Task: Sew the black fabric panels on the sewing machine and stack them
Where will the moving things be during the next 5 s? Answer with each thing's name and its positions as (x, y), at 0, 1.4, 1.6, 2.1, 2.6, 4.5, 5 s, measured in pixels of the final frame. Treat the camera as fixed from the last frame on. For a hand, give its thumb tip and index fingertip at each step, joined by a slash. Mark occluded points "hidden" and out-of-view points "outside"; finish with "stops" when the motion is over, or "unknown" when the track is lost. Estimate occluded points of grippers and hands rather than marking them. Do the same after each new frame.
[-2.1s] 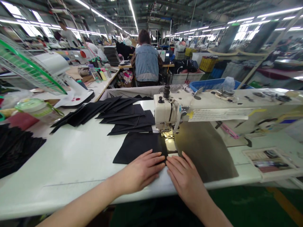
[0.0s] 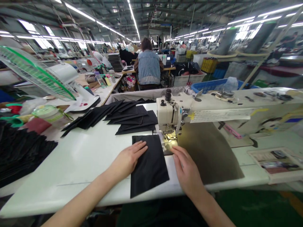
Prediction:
black fabric panel: (149, 164) (146, 151) (146, 150) (147, 150) (147, 144) (142, 125) (136, 129)
black fabric panel with olive backing: (209, 151) (209, 151) (209, 151) (209, 151) (209, 151) hidden (190, 183)
left hand: (136, 153)/(148, 141) (161, 156)/(165, 142) (161, 155)/(164, 141) (163, 177)/(173, 167) (161, 166)/(170, 159) (160, 138)/(163, 134) (167, 192)/(179, 177)
right hand: (176, 156)/(170, 149) (165, 154)/(163, 144) (164, 153)/(161, 144) (198, 190)/(194, 181) (204, 183)/(195, 181) unknown

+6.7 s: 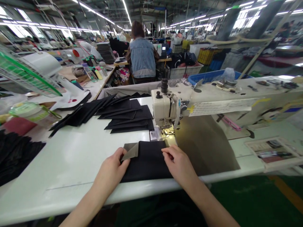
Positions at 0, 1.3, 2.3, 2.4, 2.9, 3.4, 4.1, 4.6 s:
black fabric panel with olive backing: (146, 161) (139, 164) (142, 148) (142, 146) (141, 142) (139, 128) (137, 128) (137, 138)
left hand: (128, 156)/(126, 160) (150, 162)/(160, 146) (160, 153)/(164, 139) (159, 152)/(163, 138) (158, 165)/(168, 156) (156, 141)/(162, 136) (151, 136)/(152, 126) (121, 125)/(113, 109)
right hand: (165, 153)/(161, 152) (163, 157)/(155, 153) (167, 150)/(161, 145) (166, 149)/(161, 144) (170, 160)/(164, 156) (164, 143)/(161, 140) (167, 156)/(164, 149) (167, 155)/(163, 150)

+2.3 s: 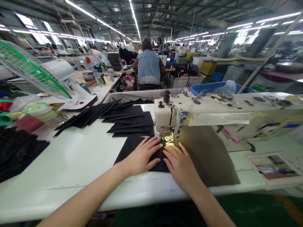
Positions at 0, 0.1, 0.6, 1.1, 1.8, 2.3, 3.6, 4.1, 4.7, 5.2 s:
black fabric panel with olive backing: (143, 153) (143, 152) (142, 147) (141, 133) (138, 133) (138, 143) (142, 154) (144, 152) (144, 150) (143, 142)
left hand: (159, 160)/(164, 146) (159, 159)/(164, 145) (157, 172)/(167, 164) (156, 147)/(163, 143) (151, 142)/(153, 133) (124, 129)/(119, 114) (159, 161)/(164, 144) (158, 159)/(162, 142) (157, 175)/(167, 166) (156, 161)/(166, 155)
right hand: (166, 157)/(161, 152) (166, 156)/(161, 151) (169, 168)/(163, 163) (164, 150)/(161, 147) (167, 163)/(163, 156) (167, 163)/(163, 157) (165, 159)/(162, 150) (164, 156)/(162, 148) (186, 176)/(186, 168) (200, 186)/(191, 178)

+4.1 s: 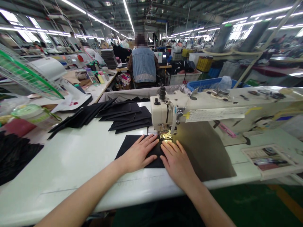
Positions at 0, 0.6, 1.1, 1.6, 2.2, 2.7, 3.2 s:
black fabric panel with olive backing: (141, 151) (141, 149) (140, 141) (138, 135) (137, 131) (136, 130) (133, 138)
black fabric panel with olive backing: (204, 149) (204, 149) (203, 150) (203, 150) (203, 152) (203, 152) (188, 164)
left hand: (156, 157)/(160, 140) (155, 173)/(166, 163) (154, 159)/(164, 152) (154, 149)/(162, 144) (153, 141)/(160, 138) (153, 140)/(160, 136) (166, 186)/(181, 181)
right hand: (162, 154)/(160, 146) (184, 173)/(184, 164) (198, 182)/(189, 174) (201, 180)/(194, 182) (199, 184)/(195, 189) (202, 176)/(200, 182) (180, 202)/(175, 193)

